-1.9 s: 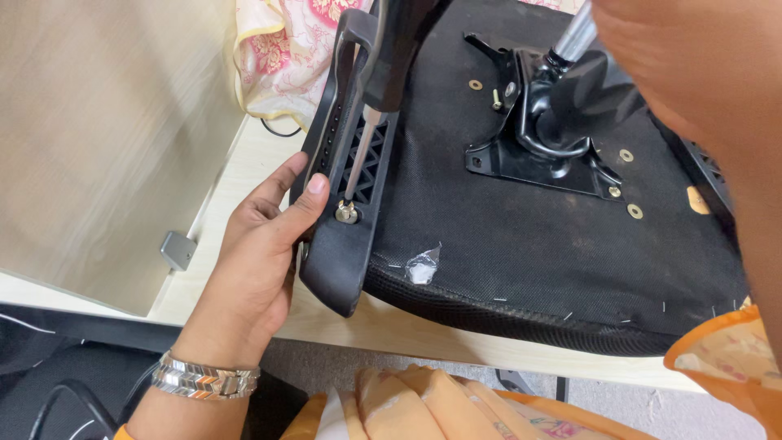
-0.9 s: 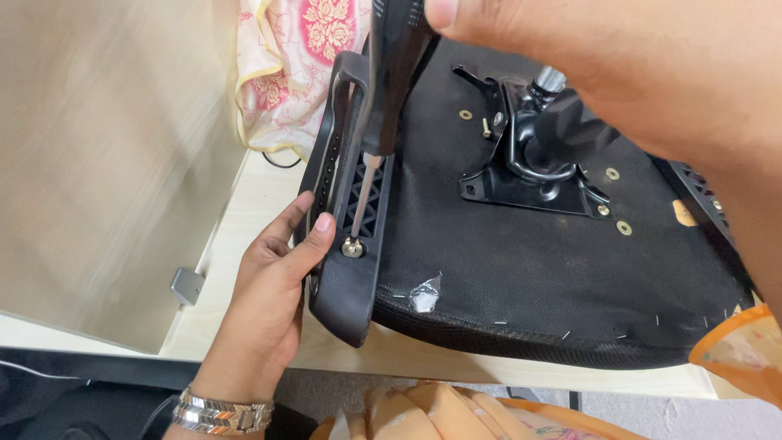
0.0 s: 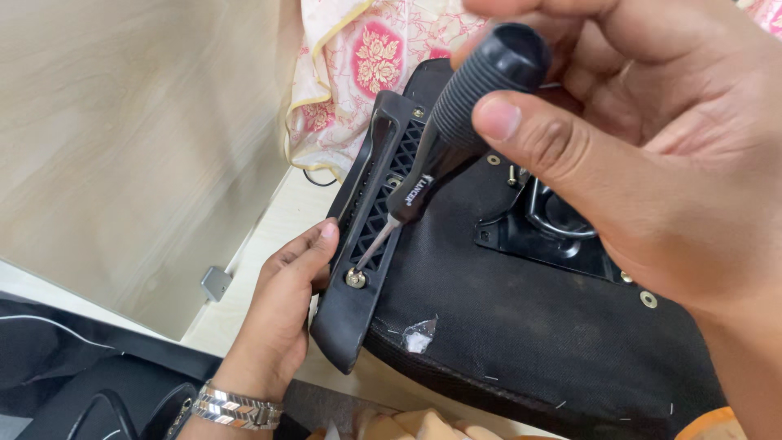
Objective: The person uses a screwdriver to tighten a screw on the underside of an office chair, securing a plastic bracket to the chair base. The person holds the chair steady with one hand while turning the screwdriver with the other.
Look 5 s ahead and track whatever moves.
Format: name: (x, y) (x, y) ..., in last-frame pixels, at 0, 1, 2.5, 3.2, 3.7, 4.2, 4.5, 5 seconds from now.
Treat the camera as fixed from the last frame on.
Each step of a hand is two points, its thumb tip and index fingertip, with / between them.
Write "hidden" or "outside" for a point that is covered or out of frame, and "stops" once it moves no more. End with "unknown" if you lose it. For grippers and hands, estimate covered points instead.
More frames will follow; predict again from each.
black-handled screwdriver: (440, 153) (433, 158) (480, 191) (484, 143) (488, 142) (501, 142) (502, 157) (475, 166)
left hand: (331, 228)/(347, 229) (346, 254)/(336, 224) stops
right hand: (483, 109)/(485, 19) (463, 135)/(486, 67) (454, 159)/(459, 80) (477, 155)/(476, 15) (451, 163)/(460, 64) (483, 162)/(478, 73) (476, 186)/(486, 69) (496, 185)/(458, 98)

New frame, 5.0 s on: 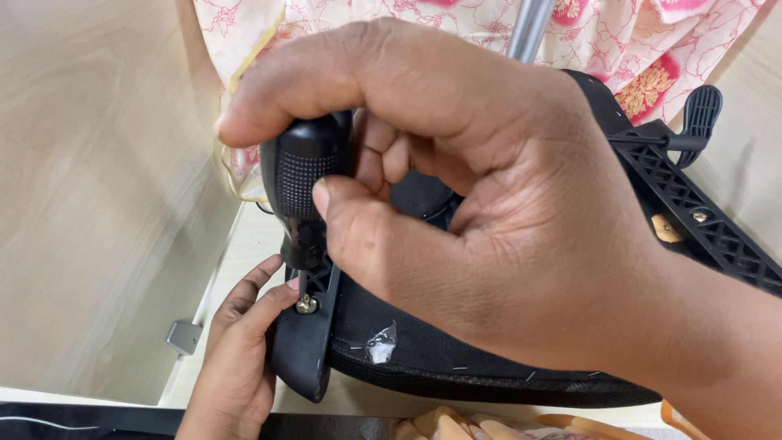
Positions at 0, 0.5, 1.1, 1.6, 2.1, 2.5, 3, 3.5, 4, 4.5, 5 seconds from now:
black-handled screwdriver: (305, 196) (332, 191) (338, 185) (308, 201) (340, 203) (333, 181) (318, 177) (318, 177) (300, 206) (312, 217) (312, 218)
left hand: (290, 285)/(285, 262) (294, 287)/(286, 262) (292, 284)/(285, 264) (287, 283)/(292, 261) (255, 260)/(282, 261) (295, 280)/(291, 264) (296, 280)/(286, 262) (298, 275)/(285, 261) (297, 276)/(284, 263) (294, 267)/(289, 265) (270, 254)/(287, 255)
right hand: (337, 207)/(264, 136) (337, 214)/(281, 150) (321, 230)/(274, 100) (275, 289)/(249, 121) (309, 246)/(278, 136) (297, 209)/(310, 83) (305, 214)/(330, 131) (296, 213)/(305, 96) (302, 188)/(323, 129) (347, 197)/(338, 146) (345, 213)/(335, 122)

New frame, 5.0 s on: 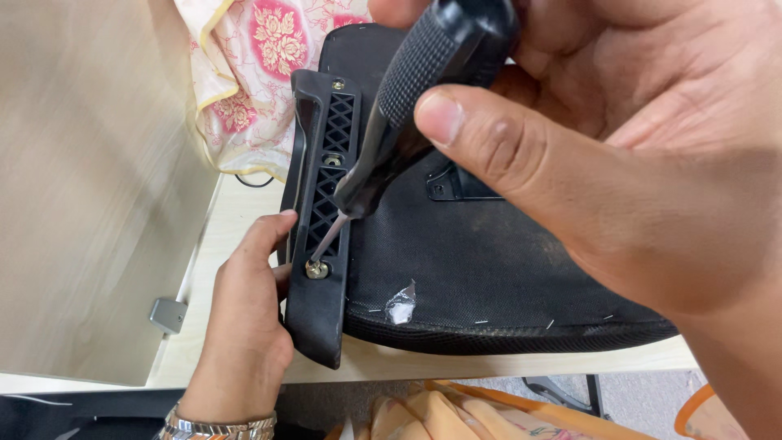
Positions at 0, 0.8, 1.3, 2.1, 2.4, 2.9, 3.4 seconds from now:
black-handled screwdriver: (393, 134) (395, 120) (415, 131) (436, 106) (412, 130) (406, 125) (421, 114)
left hand: (286, 220)/(302, 222) (320, 240)/(309, 232) (313, 245)/(312, 238) (317, 259)/(305, 231) (311, 258)/(298, 233) (310, 261)/(301, 232) (305, 263)/(301, 233)
right hand: (436, 124)/(426, 16) (416, 147)/(429, 63) (454, 98)/(449, 40) (509, 66)/(515, 74) (471, 103)/(461, 50) (443, 93)/(453, 27) (462, 69)/(466, 37)

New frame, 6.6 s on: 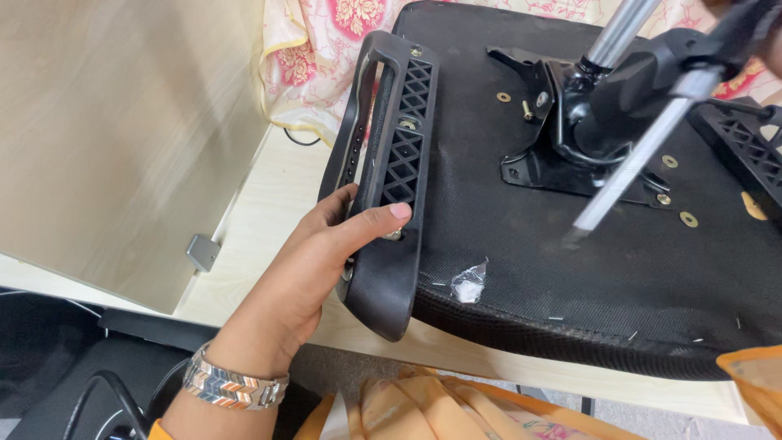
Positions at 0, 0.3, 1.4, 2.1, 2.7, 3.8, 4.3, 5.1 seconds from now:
black-handled screwdriver: hidden (552, 95) (548, 91) (544, 92) hidden (488, 59) (483, 77) (503, 68)
left hand: (396, 212)/(398, 211) (385, 222)/(373, 190) (374, 220)/(363, 193) (374, 216)/(386, 196) (366, 211)/(376, 194) (364, 207)/(365, 193) (364, 209)/(362, 190) (358, 197)/(362, 192)

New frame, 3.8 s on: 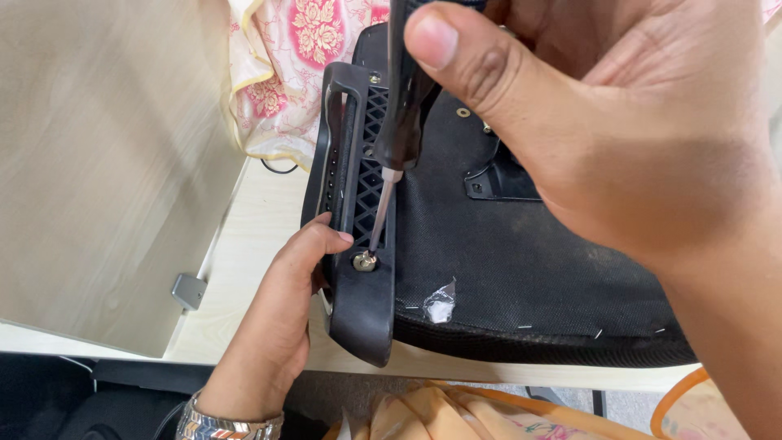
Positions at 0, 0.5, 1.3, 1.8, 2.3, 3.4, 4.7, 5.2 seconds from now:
black-handled screwdriver: (407, 104) (403, 121) (421, 111) (417, 116) (432, 115) (436, 109) (467, 115) (454, 124)
left hand: (336, 236)/(340, 219) (336, 237)/(336, 216) (330, 226)/(337, 217) (338, 235)/(349, 228) (356, 232)/(358, 228) (358, 230)/(353, 226) (364, 227)/(356, 229) (357, 224)/(368, 232)
right hand: (441, 48)/(445, 34) (425, 68)/(442, 7) (444, 100)/outside (454, 106)/outside (435, 95)/outside (480, 85)/outside (526, 65)/(526, 28) (499, 59)/(510, 13)

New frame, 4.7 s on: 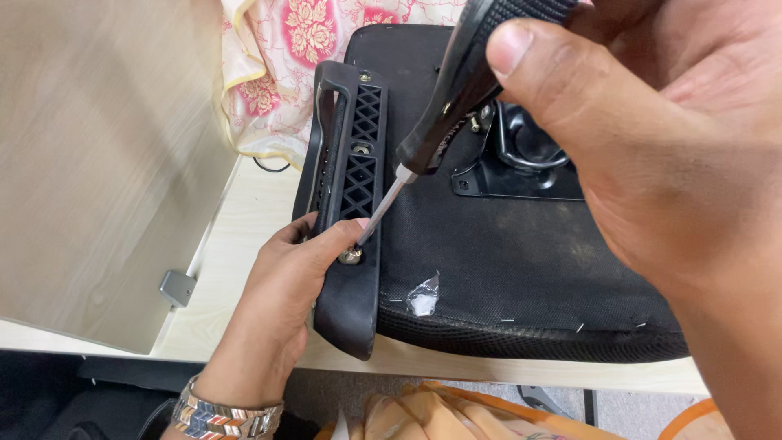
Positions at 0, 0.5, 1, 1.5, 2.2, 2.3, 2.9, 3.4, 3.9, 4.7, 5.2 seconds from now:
black-handled screwdriver: (448, 108) (435, 115) (445, 114) (441, 115) (457, 115) (449, 117) (456, 114) (463, 112) (493, 120) (519, 127) (533, 142)
right hand: (502, 58)/(503, 23) (475, 52)/(486, 9) (505, 76)/(516, 39) (496, 55)/outside (512, 71)/(512, 21) (502, 70)/(508, 29) (513, 70)/(523, 47) (551, 75)/(538, 31) (564, 65)/(573, 14) (561, 100)/outside (585, 139)/(599, 4)

